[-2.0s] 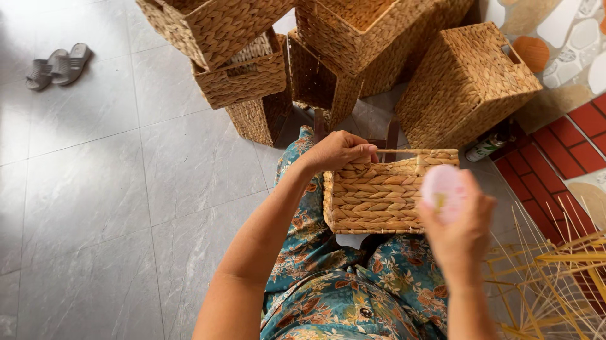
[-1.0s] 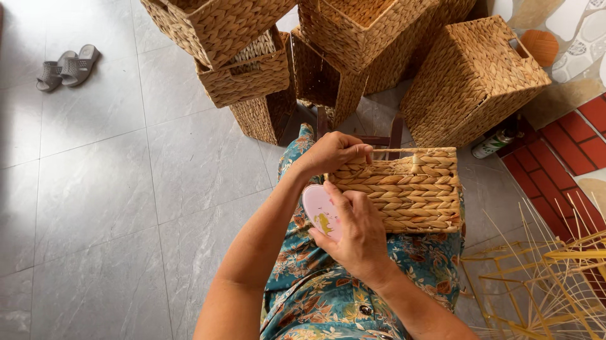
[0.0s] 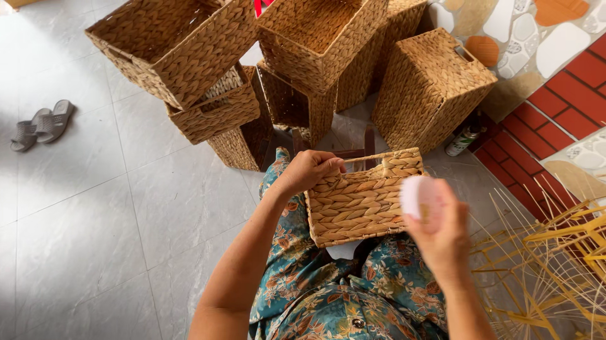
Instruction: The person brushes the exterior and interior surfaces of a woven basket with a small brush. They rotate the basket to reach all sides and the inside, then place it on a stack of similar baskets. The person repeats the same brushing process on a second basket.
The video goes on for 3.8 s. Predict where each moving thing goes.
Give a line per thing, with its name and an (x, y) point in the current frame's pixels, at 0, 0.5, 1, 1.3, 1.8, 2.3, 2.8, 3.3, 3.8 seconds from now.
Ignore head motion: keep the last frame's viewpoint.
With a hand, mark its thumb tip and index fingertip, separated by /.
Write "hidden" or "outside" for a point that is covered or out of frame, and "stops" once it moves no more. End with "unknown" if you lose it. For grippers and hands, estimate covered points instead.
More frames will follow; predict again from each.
rectangular woven basket: (365, 198) (366, 210) (379, 196) (371, 202) (363, 201) (362, 199) (370, 194) (359, 199) (363, 199)
pink oval brush: (420, 201) (454, 223) (475, 206) (492, 193) (469, 199) (477, 192) (323, 170) (461, 167) (343, 191)
left hand: (340, 160)/(341, 169) (376, 168)/(363, 173) (277, 148)/(286, 154) (294, 163)/(305, 163) (276, 157)/(288, 153) (276, 152)/(288, 146) (282, 152)/(294, 146) (283, 155)/(291, 154) (281, 155)/(290, 152)
right hand: (405, 217)/(436, 183) (467, 220)/(466, 206) (524, 212)/(510, 185) (497, 199)/(475, 170) (475, 202)/(460, 181) (477, 202)/(492, 187) (309, 185)/(335, 153) (443, 170)/(485, 150) (334, 203)/(355, 172)

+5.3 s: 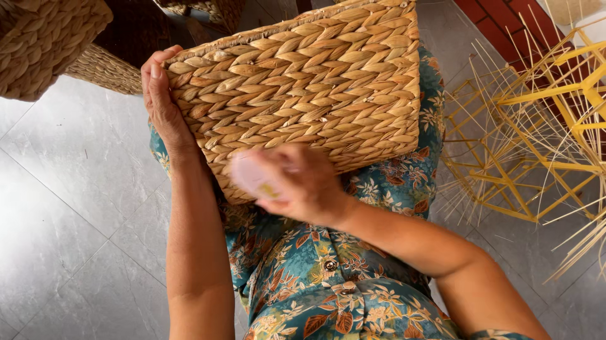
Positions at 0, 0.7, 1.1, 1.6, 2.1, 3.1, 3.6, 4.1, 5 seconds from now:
rectangular woven basket: (301, 99) (298, 96) (299, 103) (304, 100) (322, 95) (320, 91) (322, 86) (322, 87) (301, 91)
pink oval brush: (259, 178) (234, 156) (408, 59) (334, 42) (172, 115) (281, 101) (241, 143) (402, 92) outside
left hand: (153, 68)/(170, 55) (153, 71)/(167, 55) (155, 73)/(169, 57) (151, 73)/(170, 54) (155, 73)/(171, 50) (153, 69)/(169, 48) (157, 65)/(174, 49) (160, 71)/(173, 55) (277, 134)/(284, 108)
right hand: (261, 198)/(257, 154) (235, 178)/(232, 129) (375, 80)/(437, 36) (322, 61)/(353, 10) (179, 143)/(175, 74) (273, 121)/(284, 72) (249, 160)/(239, 116) (376, 113)/(415, 66) (302, 21)/outside

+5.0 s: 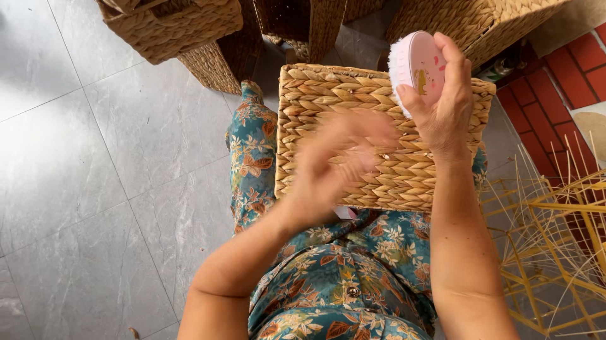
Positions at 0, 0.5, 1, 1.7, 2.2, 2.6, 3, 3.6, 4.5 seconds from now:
pink oval brush: (418, 72) (422, 73) (422, 75) (359, 141) (454, 185) (294, 189) (465, 176) (457, 148) (454, 108)
left hand: (370, 160)/(381, 143) outside/(550, 333) outside (326, 73)/(333, 62) (328, 75)/(333, 65) (331, 74)/(336, 65) stops
right hand: (400, 86)/(439, 44) (408, 93)/(445, 45) (405, 92)/(444, 47) (343, 157)/(377, 115) (424, 191)/(472, 164) (290, 210)/(300, 168) (438, 184)/(493, 159) (435, 157)/(486, 132) (428, 114)/(487, 92)

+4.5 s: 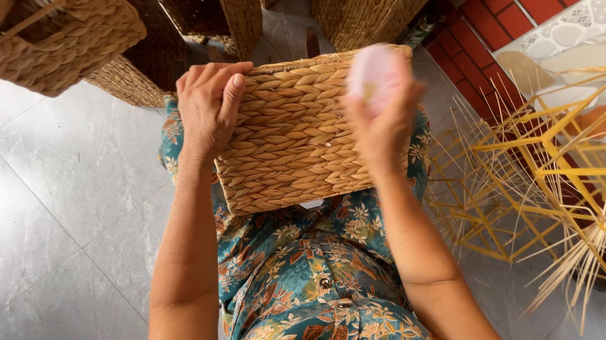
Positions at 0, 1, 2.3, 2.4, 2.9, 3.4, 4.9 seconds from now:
rectangular woven basket: (311, 130) (313, 128) (314, 128) (315, 127) (314, 129) (313, 123) (305, 143)
pink oval brush: (373, 79) (258, 121) (307, 164) (258, 190) (443, 140) (428, 132) (431, 134)
left hand: (241, 72)/(247, 63) (230, 69)/(248, 65) (238, 72)/(249, 63) (239, 72)/(250, 63) (241, 78)/(247, 65) (272, 91)/(244, 49) (206, 152)/(168, 125)
right hand: (353, 89)/(397, 58) (252, 144)/(274, 93) (297, 180)/(317, 142) (258, 211)/(262, 167) (427, 151)/(474, 123) (439, 140)/(442, 115) (444, 153)/(426, 127)

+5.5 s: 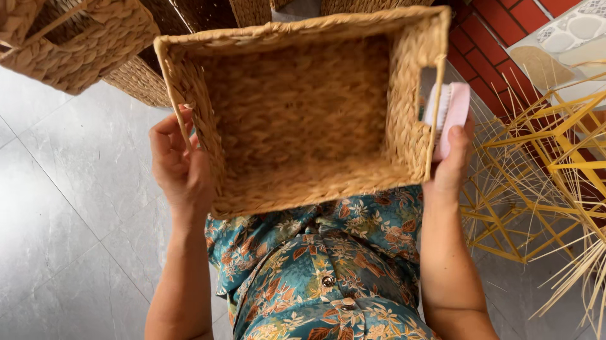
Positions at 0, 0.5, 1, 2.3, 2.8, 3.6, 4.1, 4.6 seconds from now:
rectangular woven basket: (303, 111) (320, 115) (316, 118) (325, 111) (326, 120) (325, 122) (329, 119) (334, 112)
pink oval brush: (448, 117) (298, 159) (362, 141) (338, 150) (268, 171) (320, 152) (261, 181) (314, 159)
left hand: (196, 148)/(183, 119) (225, 174)/(221, 166) (226, 182)/(224, 173) (231, 176)/(238, 169) (230, 178)/(237, 167) (228, 182)/(234, 162) (228, 177)/(235, 158) (233, 176)/(239, 155)
right hand: (458, 133)/(457, 97) (295, 186)/(319, 138) (355, 156)/(368, 136) (333, 163)/(328, 145) (267, 186)/(262, 168) (324, 168)/(307, 155) (259, 201)/(257, 171) (309, 178)/(307, 148)

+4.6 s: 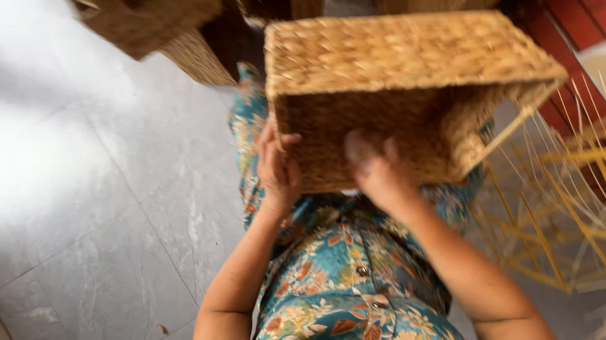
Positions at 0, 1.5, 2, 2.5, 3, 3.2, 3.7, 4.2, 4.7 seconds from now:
rectangular woven basket: (393, 102) (384, 105) (377, 99) (380, 105) (374, 103) stops
pink oval brush: (360, 149) (310, 157) (415, 133) (346, 92) (422, 76) (359, 80) (424, 84) (308, 103) (355, 112)
left hand: (282, 156)/(291, 136) (277, 156)/(286, 129) (285, 126)/(288, 100) (289, 121)/(295, 90) (284, 137)/(286, 100) (285, 137)/(280, 92) (288, 138)/(291, 103) (287, 141)/(288, 100) (292, 138)/(293, 99)
right hand: (352, 169)/(354, 138) (308, 180)/(312, 149) (409, 149)/(418, 126) (336, 119)/(345, 76) (402, 95)/(431, 50) (348, 103)/(368, 63) (395, 107)/(426, 58) (306, 126)/(310, 84) (344, 136)/(357, 95)

